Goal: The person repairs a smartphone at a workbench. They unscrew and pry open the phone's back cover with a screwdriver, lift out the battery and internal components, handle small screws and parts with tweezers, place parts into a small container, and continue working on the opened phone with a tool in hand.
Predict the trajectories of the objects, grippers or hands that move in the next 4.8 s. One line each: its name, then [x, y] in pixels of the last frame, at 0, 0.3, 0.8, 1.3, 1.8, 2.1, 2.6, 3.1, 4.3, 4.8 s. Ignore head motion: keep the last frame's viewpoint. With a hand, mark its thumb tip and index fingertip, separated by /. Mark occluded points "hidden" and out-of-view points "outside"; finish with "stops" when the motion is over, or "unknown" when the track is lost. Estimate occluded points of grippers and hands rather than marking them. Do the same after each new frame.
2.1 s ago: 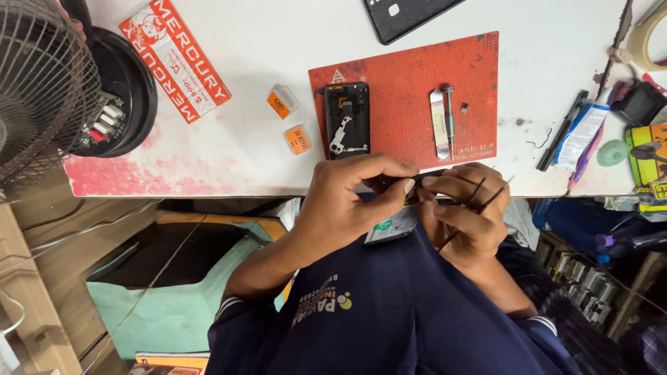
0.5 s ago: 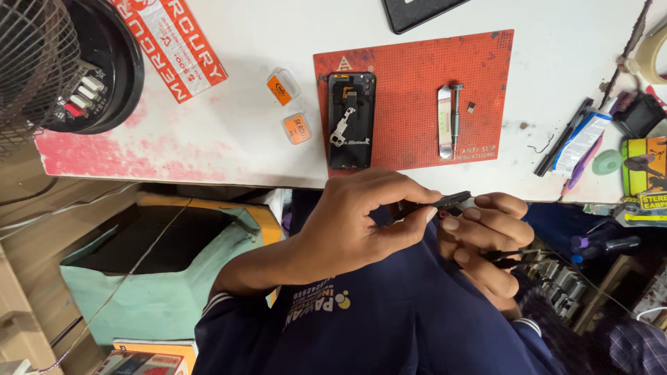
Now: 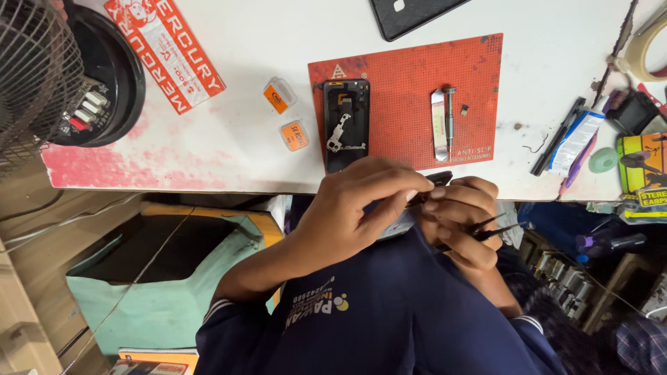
black tweezers: [477, 230] [486, 242] [465, 244] [493, 247] [481, 223] [471, 226] [469, 226] [469, 226] [458, 230] [452, 233]
left hand: [410, 195]/[427, 185] [407, 197]/[424, 187] [407, 201]/[413, 191] [399, 194]/[396, 185] [400, 190]/[395, 184] [398, 190]/[395, 183] [400, 192]/[394, 189] [402, 193]/[395, 189] [401, 186]/[395, 183] [401, 186]/[396, 184]
right hand: [413, 212]/[449, 231] [412, 216]/[454, 242] [402, 217]/[435, 243] [471, 253]/[477, 218] [449, 228]/[460, 204] [436, 219]/[446, 205] [434, 219]/[441, 206] [433, 220]/[441, 207] [420, 210]/[435, 211] [412, 204]/[432, 213]

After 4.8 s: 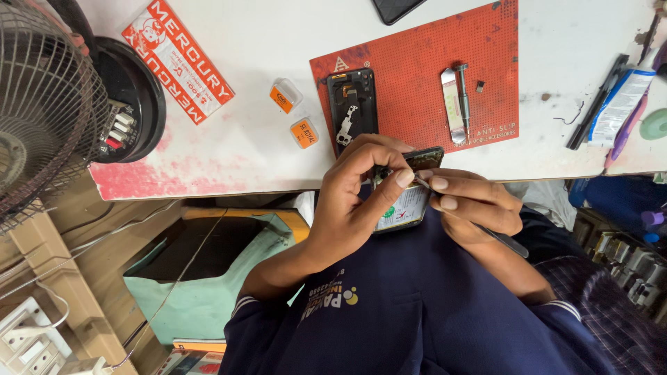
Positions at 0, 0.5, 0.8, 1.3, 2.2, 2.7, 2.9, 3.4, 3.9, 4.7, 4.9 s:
opened smartphone with exposed battery: [404, 196] [403, 195] [404, 195] [405, 196] [408, 196] [407, 197] [407, 198] [407, 196] [404, 193] [389, 185] [390, 185]
black tweezers: [471, 219] [459, 228] [467, 225] [470, 224] [478, 230] [477, 231] [479, 236] [483, 239] [486, 235] [479, 128] [476, 124]
left hand: [407, 174]/[403, 172] [405, 173]/[401, 172] [404, 177]/[400, 172] [407, 177]/[404, 172] [410, 184]/[407, 178] [408, 186]/[407, 183] [409, 187]/[409, 183] [410, 183]/[408, 180] [405, 178]/[405, 175] [374, 162]/[377, 157] [376, 162]/[379, 156]
right hand: [427, 191]/[448, 200] [422, 196]/[441, 202] [423, 201]/[444, 200] [424, 199]/[450, 200] [433, 213]/[456, 207] [432, 213]/[455, 209] [431, 213]/[453, 210] [427, 221]/[451, 212] [435, 219]/[456, 210] [447, 124]/[450, 121] [445, 122]/[450, 118]

